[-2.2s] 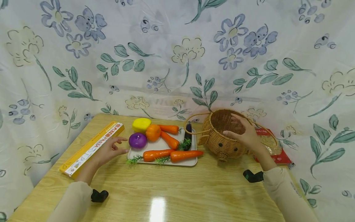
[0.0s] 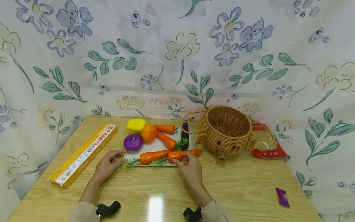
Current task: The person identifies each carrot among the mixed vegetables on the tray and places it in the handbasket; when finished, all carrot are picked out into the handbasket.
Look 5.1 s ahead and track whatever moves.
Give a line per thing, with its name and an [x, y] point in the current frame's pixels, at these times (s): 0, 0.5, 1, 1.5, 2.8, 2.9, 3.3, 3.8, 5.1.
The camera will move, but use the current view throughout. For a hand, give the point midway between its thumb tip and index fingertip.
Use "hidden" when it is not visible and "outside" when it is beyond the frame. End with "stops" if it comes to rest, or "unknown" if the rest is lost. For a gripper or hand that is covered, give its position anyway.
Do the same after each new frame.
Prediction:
orange toy carrot with green leaves: [183, 155] [183, 154] [183, 154] [184, 155] [193, 158] [193, 159] [194, 156] [201, 145] [230, 114]
right hand: [174, 159] [170, 153] [168, 154] [169, 155] [183, 159] [186, 159] [192, 160] [200, 149] [231, 117]

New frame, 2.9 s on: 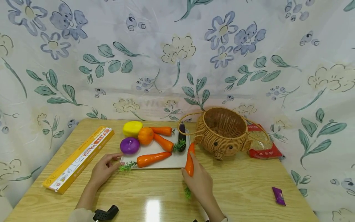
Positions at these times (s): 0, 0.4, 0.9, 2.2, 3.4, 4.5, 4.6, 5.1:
orange toy carrot with green leaves: [190, 160] [192, 157] [198, 147] [226, 116] [217, 119] [217, 123] [217, 124] [215, 127]
right hand: [183, 161] [190, 162] [198, 151] [227, 118] [217, 119] [218, 122] [218, 123] [216, 126]

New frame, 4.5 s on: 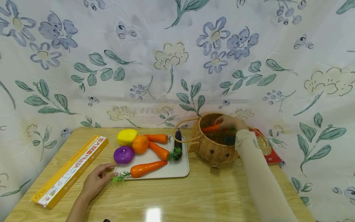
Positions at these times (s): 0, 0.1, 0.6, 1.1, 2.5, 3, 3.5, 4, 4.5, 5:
orange toy carrot with green leaves: [214, 128] [213, 129] [212, 133] [213, 135] hidden [216, 139] stops
right hand: [214, 128] [214, 129] [213, 132] [213, 134] [194, 134] [165, 162] [138, 171] [130, 172] [129, 172] [128, 174]

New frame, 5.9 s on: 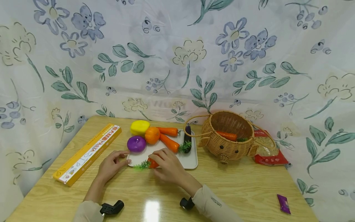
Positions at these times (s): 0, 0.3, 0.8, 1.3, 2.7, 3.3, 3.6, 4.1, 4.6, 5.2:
orange toy carrot with green leaves: [157, 162] [160, 164] [157, 160] [160, 158] [163, 154] [169, 154] [173, 154] [182, 149] [194, 140] [212, 127]
right hand: [147, 162] [149, 167] [148, 169] [157, 166] [158, 157] [166, 156] [172, 157] [183, 152] [198, 142] [217, 128]

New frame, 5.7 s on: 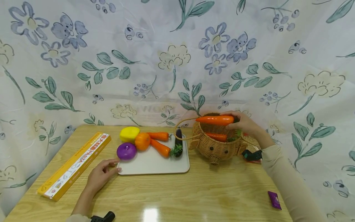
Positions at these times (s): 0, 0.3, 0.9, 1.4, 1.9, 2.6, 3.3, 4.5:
orange toy carrot with green leaves: [217, 120] [223, 118] [218, 120] [214, 122] [214, 124] [214, 128] [214, 130] [215, 133]
right hand: [220, 121] [225, 118] [220, 120] [213, 121] [214, 124] [214, 128] [215, 130] [212, 122]

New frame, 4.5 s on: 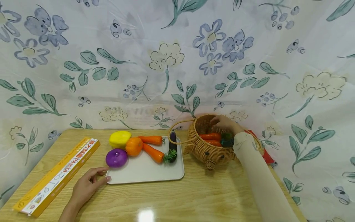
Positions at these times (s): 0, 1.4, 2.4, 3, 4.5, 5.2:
orange toy carrot with green leaves: [154, 154] [154, 154] [151, 153] [152, 155] [164, 165] [172, 170]
right hand: [208, 125] [171, 142] [149, 158] [151, 160] [163, 169] [171, 174]

